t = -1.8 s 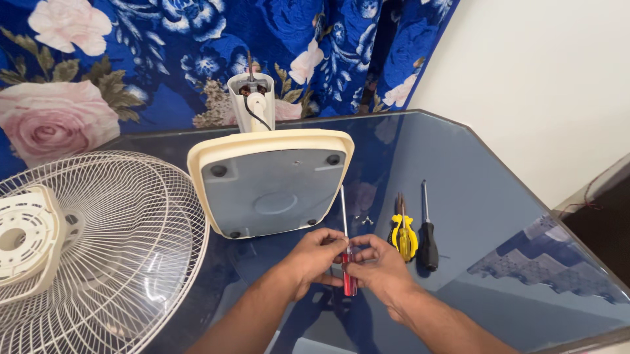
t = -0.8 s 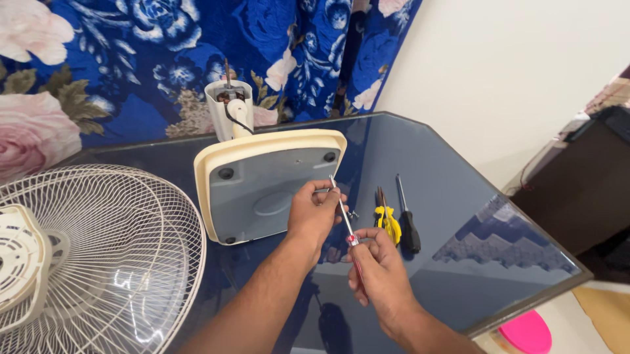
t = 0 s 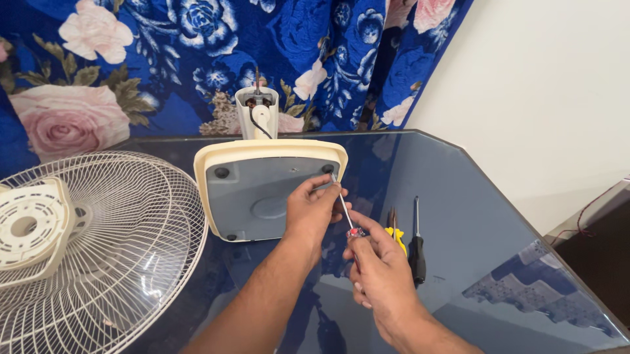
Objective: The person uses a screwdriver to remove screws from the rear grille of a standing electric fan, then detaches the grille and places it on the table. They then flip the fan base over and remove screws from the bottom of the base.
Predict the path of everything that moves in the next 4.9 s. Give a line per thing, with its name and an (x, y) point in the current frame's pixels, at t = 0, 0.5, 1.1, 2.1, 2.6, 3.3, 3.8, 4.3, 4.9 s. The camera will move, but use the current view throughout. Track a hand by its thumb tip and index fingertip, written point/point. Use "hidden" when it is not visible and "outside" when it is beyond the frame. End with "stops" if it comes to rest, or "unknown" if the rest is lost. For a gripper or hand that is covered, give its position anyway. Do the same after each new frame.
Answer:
left hand: (337, 186)/(333, 177) (339, 183)/(336, 179) (340, 182)/(338, 179) (342, 178)/(341, 178) (339, 178)/(342, 178) (347, 184)/(341, 179) (346, 184)/(341, 179) (344, 184)/(342, 179) (349, 185)/(344, 180)
right hand: (351, 235)/(348, 217) (359, 228)/(348, 214) (360, 225)/(349, 214) (363, 222)/(352, 210) (357, 223)/(349, 213) (366, 227)/(352, 229) (362, 217)/(345, 214) (353, 224)/(349, 212) (348, 225)/(358, 203)

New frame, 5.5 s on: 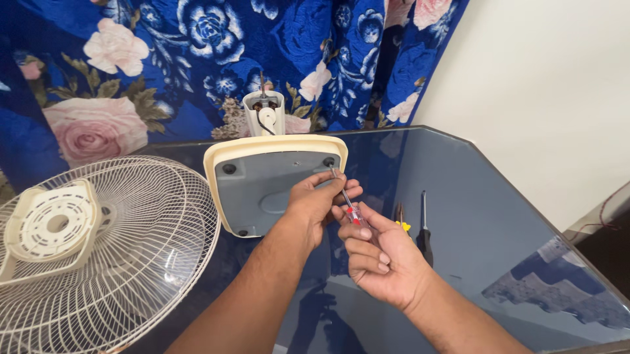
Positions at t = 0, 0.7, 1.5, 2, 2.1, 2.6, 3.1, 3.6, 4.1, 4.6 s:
red-handled screwdriver: (353, 212) (349, 211) (343, 201) (350, 211) (350, 212) (346, 211) (346, 211) (343, 204) (346, 210) (346, 214)
left hand: (343, 177)/(344, 175) (343, 183)/(346, 186) stops
right hand: (363, 206)/(339, 212) (360, 201)/(344, 211) (347, 200)/(337, 215) (342, 214)/(354, 204) (340, 208)/(352, 201) (356, 208)/(335, 210) (357, 209)/(348, 224) (348, 204)/(341, 217) (338, 216)/(351, 208) (363, 207)/(340, 222)

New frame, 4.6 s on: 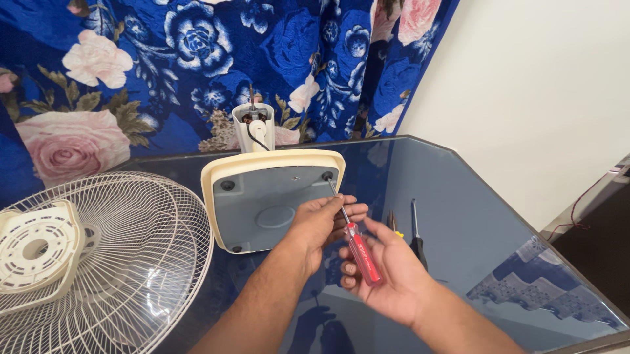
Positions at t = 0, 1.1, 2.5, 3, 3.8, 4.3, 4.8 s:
left hand: (339, 195)/(353, 201) (337, 202)/(350, 206) (346, 202)/(348, 210) (342, 201)/(346, 209) (343, 208)/(348, 217) stops
right hand: (368, 221)/(345, 237) (361, 229)/(342, 237) (369, 216)/(351, 241) (361, 234)/(338, 233) (356, 229)/(344, 241) (342, 228)/(351, 234) (342, 235)/(360, 233)

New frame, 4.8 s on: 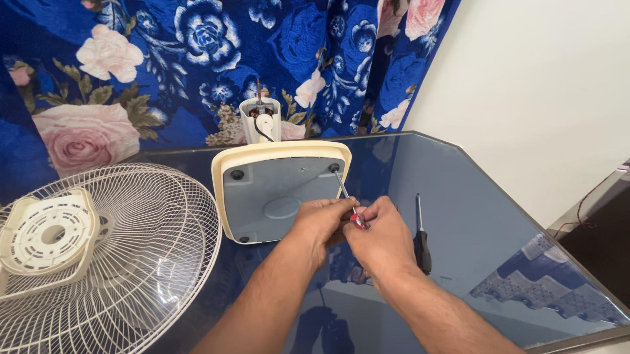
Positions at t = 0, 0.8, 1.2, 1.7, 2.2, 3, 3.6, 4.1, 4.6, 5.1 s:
right hand: (347, 227)/(364, 225) (372, 222)/(350, 229) (366, 221)/(349, 226) (359, 215)/(354, 233) (342, 214)/(352, 230) (369, 213)/(354, 231) (366, 224)/(357, 231) (368, 222)/(352, 229) (364, 214)/(356, 229) (347, 225)/(365, 217)

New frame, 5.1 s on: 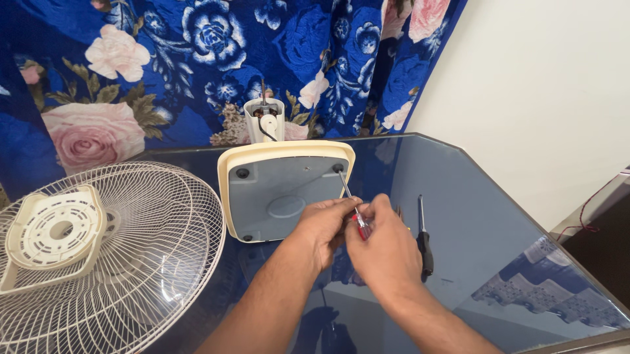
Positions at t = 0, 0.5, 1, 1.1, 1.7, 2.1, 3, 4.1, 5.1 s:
right hand: (352, 224)/(369, 218) (344, 222)/(363, 209) (372, 224)/(353, 230) (371, 227)/(356, 231) (370, 223)/(352, 228) (368, 220)/(356, 228) (349, 227)/(368, 221) (366, 225)/(350, 238) (360, 222)/(354, 233)

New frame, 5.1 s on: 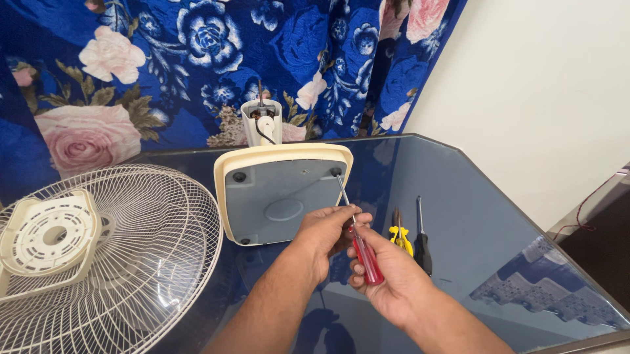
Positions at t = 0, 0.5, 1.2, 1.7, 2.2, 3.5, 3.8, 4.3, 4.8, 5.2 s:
right hand: (360, 225)/(354, 236) (347, 231)/(362, 232) (366, 219)/(356, 237) (376, 235)/(354, 245) (372, 230)/(352, 239) (348, 237)/(368, 237) (347, 235)/(368, 238) (375, 231)/(351, 241) (370, 231)/(352, 237) (371, 225)/(353, 238)

